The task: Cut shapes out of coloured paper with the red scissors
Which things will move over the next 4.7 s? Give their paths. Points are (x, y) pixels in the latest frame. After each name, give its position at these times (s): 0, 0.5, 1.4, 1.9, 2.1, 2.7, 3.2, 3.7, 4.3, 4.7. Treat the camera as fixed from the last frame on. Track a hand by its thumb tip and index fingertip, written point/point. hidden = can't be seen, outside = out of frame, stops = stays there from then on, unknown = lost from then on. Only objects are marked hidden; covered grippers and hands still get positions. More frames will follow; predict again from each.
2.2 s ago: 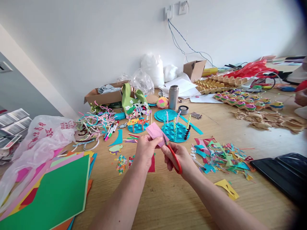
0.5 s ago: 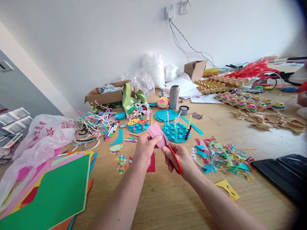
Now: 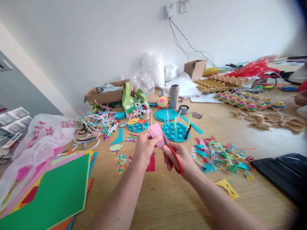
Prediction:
right hand: (159, 149)/(164, 153) (159, 150)/(164, 154) (162, 144)/(165, 156) (163, 143)/(165, 156) (162, 143)/(165, 156) (163, 142)/(165, 155) (165, 141)/(165, 154) (163, 141)/(165, 155) (162, 144)/(166, 155) (160, 146)/(165, 155)

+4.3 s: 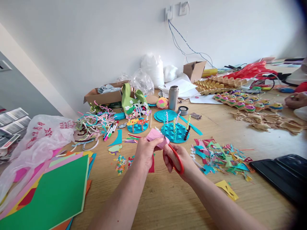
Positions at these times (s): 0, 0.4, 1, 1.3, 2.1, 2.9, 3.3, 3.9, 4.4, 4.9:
right hand: (161, 145)/(165, 156) (159, 147)/(165, 156) (160, 147)/(165, 156) (160, 146)/(163, 155) (160, 147)/(164, 157) (158, 150)/(163, 158) (158, 148)/(164, 158) stops

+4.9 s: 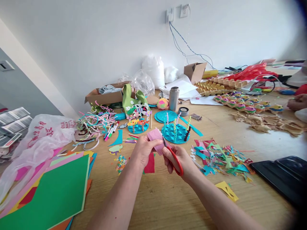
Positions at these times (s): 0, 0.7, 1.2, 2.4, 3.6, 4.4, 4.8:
small pink paper piece: (156, 139) (157, 139) (157, 137) (160, 133) (161, 134) (163, 135) (166, 136)

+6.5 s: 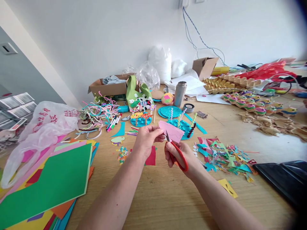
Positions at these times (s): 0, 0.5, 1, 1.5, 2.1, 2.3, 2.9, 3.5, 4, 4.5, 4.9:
small pink paper piece: (171, 131) (171, 131) (171, 131) (171, 131) (171, 131) (171, 131) (167, 132) (161, 131) (160, 133) stops
left hand: (165, 130)/(163, 130) (165, 130)/(163, 130) (166, 130)/(164, 130) (167, 133)/(165, 134) (167, 134)/(165, 135) (168, 132)/(164, 133) (161, 127)/(158, 123) (162, 135)/(157, 132) (168, 138)/(166, 134) stops

